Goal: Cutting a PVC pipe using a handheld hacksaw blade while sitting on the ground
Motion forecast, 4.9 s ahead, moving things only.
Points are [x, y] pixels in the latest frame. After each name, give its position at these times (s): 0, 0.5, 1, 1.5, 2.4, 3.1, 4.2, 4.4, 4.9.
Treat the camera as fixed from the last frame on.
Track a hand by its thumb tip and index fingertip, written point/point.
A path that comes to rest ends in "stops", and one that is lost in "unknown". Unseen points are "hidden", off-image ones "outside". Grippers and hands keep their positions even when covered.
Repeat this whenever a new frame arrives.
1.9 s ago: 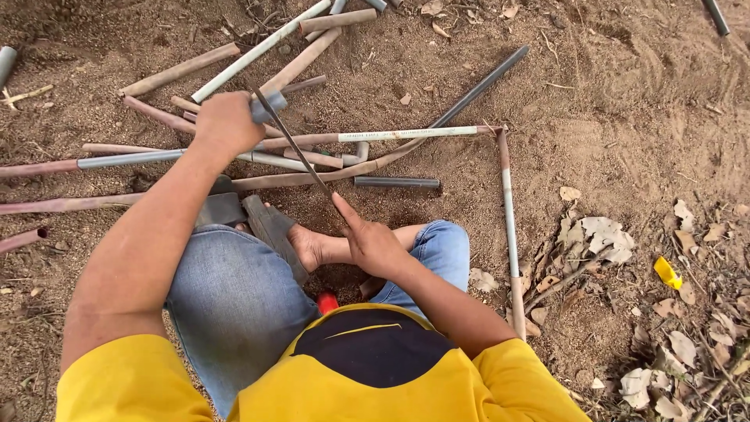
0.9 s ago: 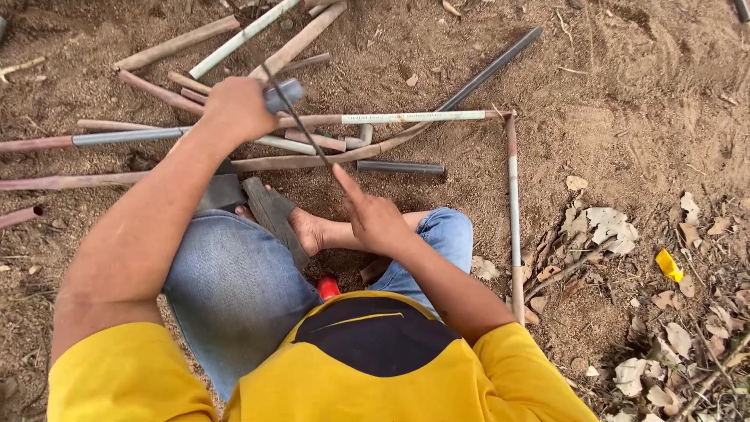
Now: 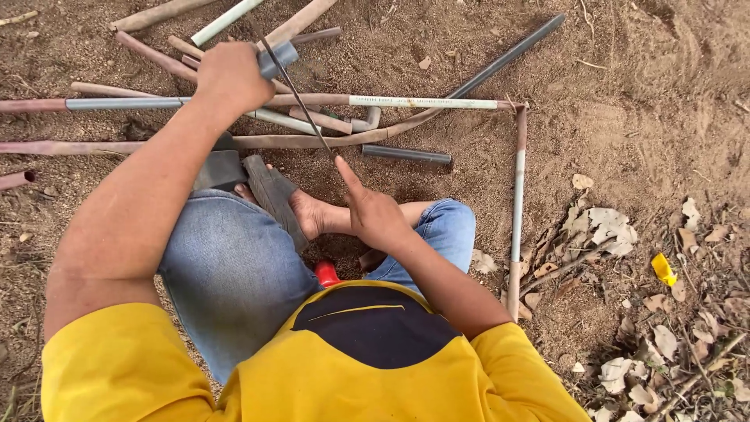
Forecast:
gray PVC elbow with pipe stub: [271, 62] [274, 59] [276, 54] [267, 61] [268, 49] [286, 67] [310, 86] [279, 58] [267, 52]
hacksaw blade: [298, 100] [292, 79] [291, 69] [292, 95] [293, 86] [297, 77] [311, 53] [300, 84] [297, 91]
left hand: [261, 91]/[250, 80] [267, 91]/[255, 80] [271, 85]/[259, 75] [263, 93]/[250, 85] [261, 75]/[258, 62] [279, 88]/[268, 73] [298, 102]/[289, 89] [272, 77]/[257, 77] [268, 79]/[252, 61]
right hand: [351, 200]/[346, 159] [349, 197]/[344, 154] [348, 186]/[344, 142] [343, 198]/[338, 155] [345, 191]/[336, 146] [346, 179]/[340, 131] [351, 183]/[345, 134] [349, 195]/[346, 148] [345, 197]/[338, 151]

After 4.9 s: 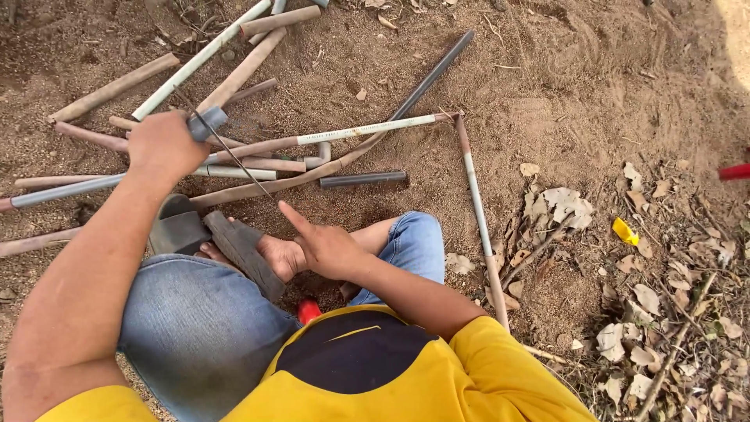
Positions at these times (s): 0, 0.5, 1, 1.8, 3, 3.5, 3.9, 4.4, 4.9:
gray PVC elbow with pipe stub: [202, 125] [203, 125] [199, 123] [210, 125] [217, 111] [218, 112] [221, 113] [234, 132] [225, 131]
hacksaw blade: [232, 155] [238, 162] [235, 155] [243, 159] [252, 140] [251, 135] [240, 130] [224, 114] [224, 121]
left hand: [207, 149]/[190, 136] [202, 146]/[185, 137] [194, 145]/[186, 135] [199, 144]/[188, 140] [206, 126]/[192, 124] [209, 129]/[194, 124] [208, 129]/[198, 120] [214, 146]/[204, 147] [222, 150]/[204, 142]
right hand: [300, 240]/[283, 199] [305, 248]/[289, 206] [305, 241]/[288, 199] [306, 244]/[294, 201] [313, 218]/[300, 200] [315, 219]/[305, 182] [307, 220]/[290, 179] [299, 226]/[288, 181] [294, 223]/[278, 178]

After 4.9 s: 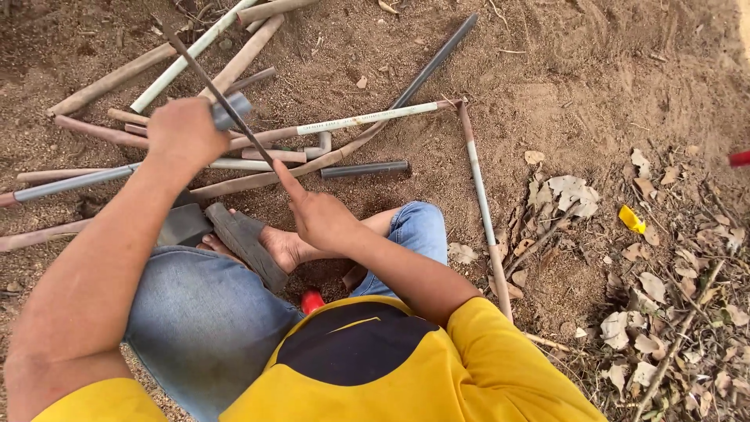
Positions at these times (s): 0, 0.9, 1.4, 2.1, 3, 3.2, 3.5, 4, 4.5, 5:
gray PVC elbow with pipe stub: [225, 114] [237, 126] [220, 116] [211, 123] [212, 121] [240, 143] [207, 115] [198, 117] [202, 115] [190, 123]
hacksaw blade: [223, 102] [229, 106] [228, 115] [231, 133] [233, 137] [238, 129] [233, 132] [227, 140] [226, 132] [229, 154]
left hand: [222, 133]/[204, 125] [232, 148]/[214, 145] [223, 143]/[203, 136] [216, 152]/[194, 149] [214, 146]/[190, 142] [241, 166]/[224, 152] [212, 142]/[194, 129] [205, 141]/[183, 128] [205, 138]/[187, 127] [186, 140]/[169, 147]
right hand: [295, 208]/[279, 162] [295, 211]/[283, 164] [299, 227]/[289, 177] [298, 239]/[290, 186] [300, 237]/[289, 190] [298, 224]/[285, 179] [301, 227]/[285, 183] [297, 233]/[281, 191] [297, 230]/[282, 185] [296, 240]/[282, 193]

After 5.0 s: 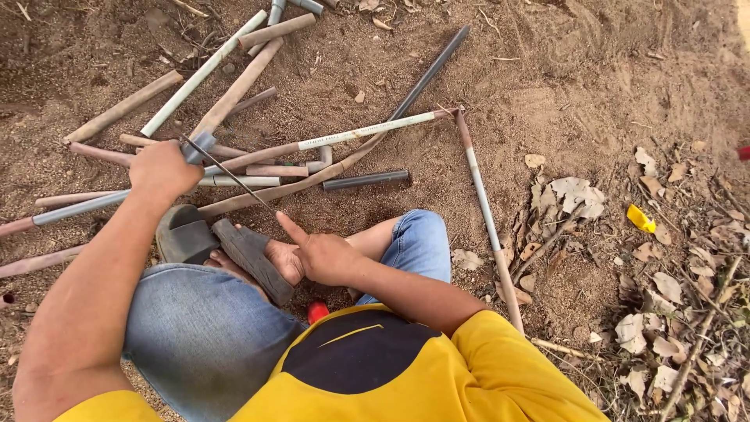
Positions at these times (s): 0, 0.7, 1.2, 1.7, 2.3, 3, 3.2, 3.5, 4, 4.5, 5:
gray PVC elbow with pipe stub: [195, 150] [237, 163] [242, 162] [250, 156] [220, 146] [233, 143] [249, 145] [239, 138] [258, 146] [242, 157] [231, 143]
hacksaw blade: [231, 176] [242, 163] [239, 160] [235, 141] [244, 169] [229, 142] [235, 136] [248, 152] [246, 139] [239, 155] [240, 155]
left hand: [192, 166]/[176, 174] [223, 175]/[216, 169] [231, 182]/[223, 173] [234, 173]/[230, 166] [212, 164]/[203, 155] [232, 162]/[220, 154] [245, 162]/[233, 155] [240, 159]/[228, 153] [251, 164]/[242, 153] [241, 175]/[228, 164] [230, 164]/[217, 154]
right hand: [301, 254]/[284, 209] [304, 243]/[288, 198] [299, 246]/[288, 196] [300, 235]/[289, 189] [309, 245]/[292, 203] [309, 231]/[294, 191] [305, 228]/[291, 183] [314, 239]/[301, 193] [318, 227]/[298, 186] [312, 243]/[297, 201] [309, 247]/[297, 200]

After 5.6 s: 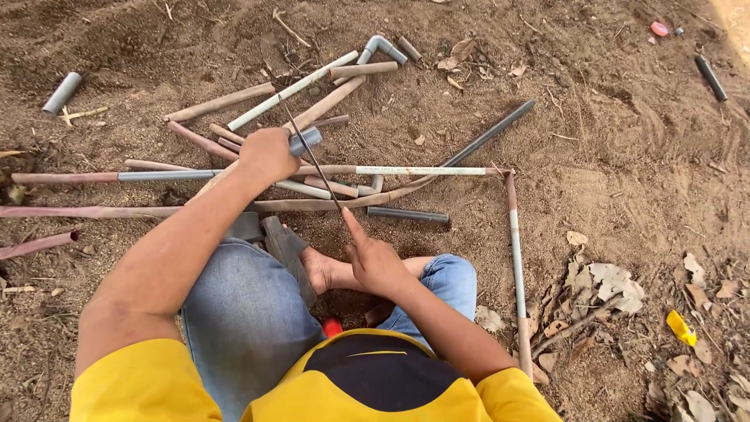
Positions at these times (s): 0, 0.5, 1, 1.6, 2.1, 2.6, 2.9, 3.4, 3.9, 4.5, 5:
gray PVC elbow with pipe stub: [300, 143] [312, 146] [316, 156] [283, 136] [281, 141] [276, 138] [302, 143] [293, 143] [289, 144] [284, 140] [290, 152]
hacksaw blade: [309, 150] [313, 138] [315, 138] [302, 160] [308, 172] [306, 176] [306, 140] [304, 154] [301, 150] stops
left hand: [294, 161]/[283, 150] [302, 162]/[293, 149] [306, 168]/[299, 158] [277, 155]/[270, 146] [282, 159]/[269, 150] [276, 153]/[262, 148] [294, 157]/[283, 149] [290, 165]/[274, 155] [282, 163]/[270, 154] [285, 161]/[272, 144] [283, 170]/[274, 155]
right hand: [352, 251]/[348, 208] [348, 237]/[344, 192] [339, 244]/[345, 195] [351, 250]/[345, 210] [352, 252]/[346, 213] [353, 258]/[344, 218] [349, 239]/[344, 198] [345, 247]/[339, 207] [341, 252]/[337, 211] [339, 248]/[334, 209] [338, 247]/[333, 207]

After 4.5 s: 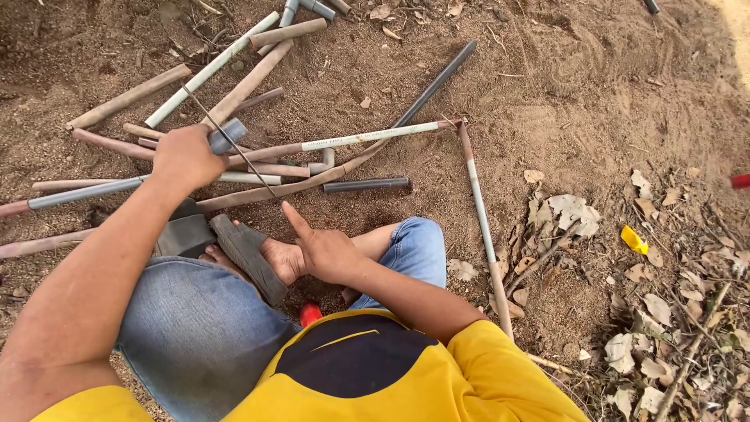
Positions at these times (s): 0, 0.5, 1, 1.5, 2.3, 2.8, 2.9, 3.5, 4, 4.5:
gray PVC elbow with pipe stub: [221, 140] [230, 152] [238, 153] [227, 140] [231, 139] [262, 156] [265, 151] [338, 169] [343, 168] [344, 168]
hacksaw blade: [232, 144] [232, 145] [238, 144] [250, 161] [248, 154] [266, 149] [270, 148] [349, 164] [367, 175] [368, 179]
left hand: [226, 163]/[209, 147] [226, 172]/[214, 158] [232, 170]/[219, 158] [226, 161]/[210, 154] [233, 160]/[217, 144] [264, 179]/[251, 155] [270, 178]/[257, 157] [263, 218]/[247, 202] [218, 263]/[215, 252] [205, 289]/[214, 276]
right hand: [301, 244]/[288, 204] [300, 243]/[286, 203] [297, 240]/[284, 198] [310, 244]/[298, 204] [311, 239]/[297, 198] [298, 204]/[296, 164] [297, 183]/[292, 158] [364, 189]/[355, 161] [372, 183]/[362, 159] [373, 184]/[362, 160]

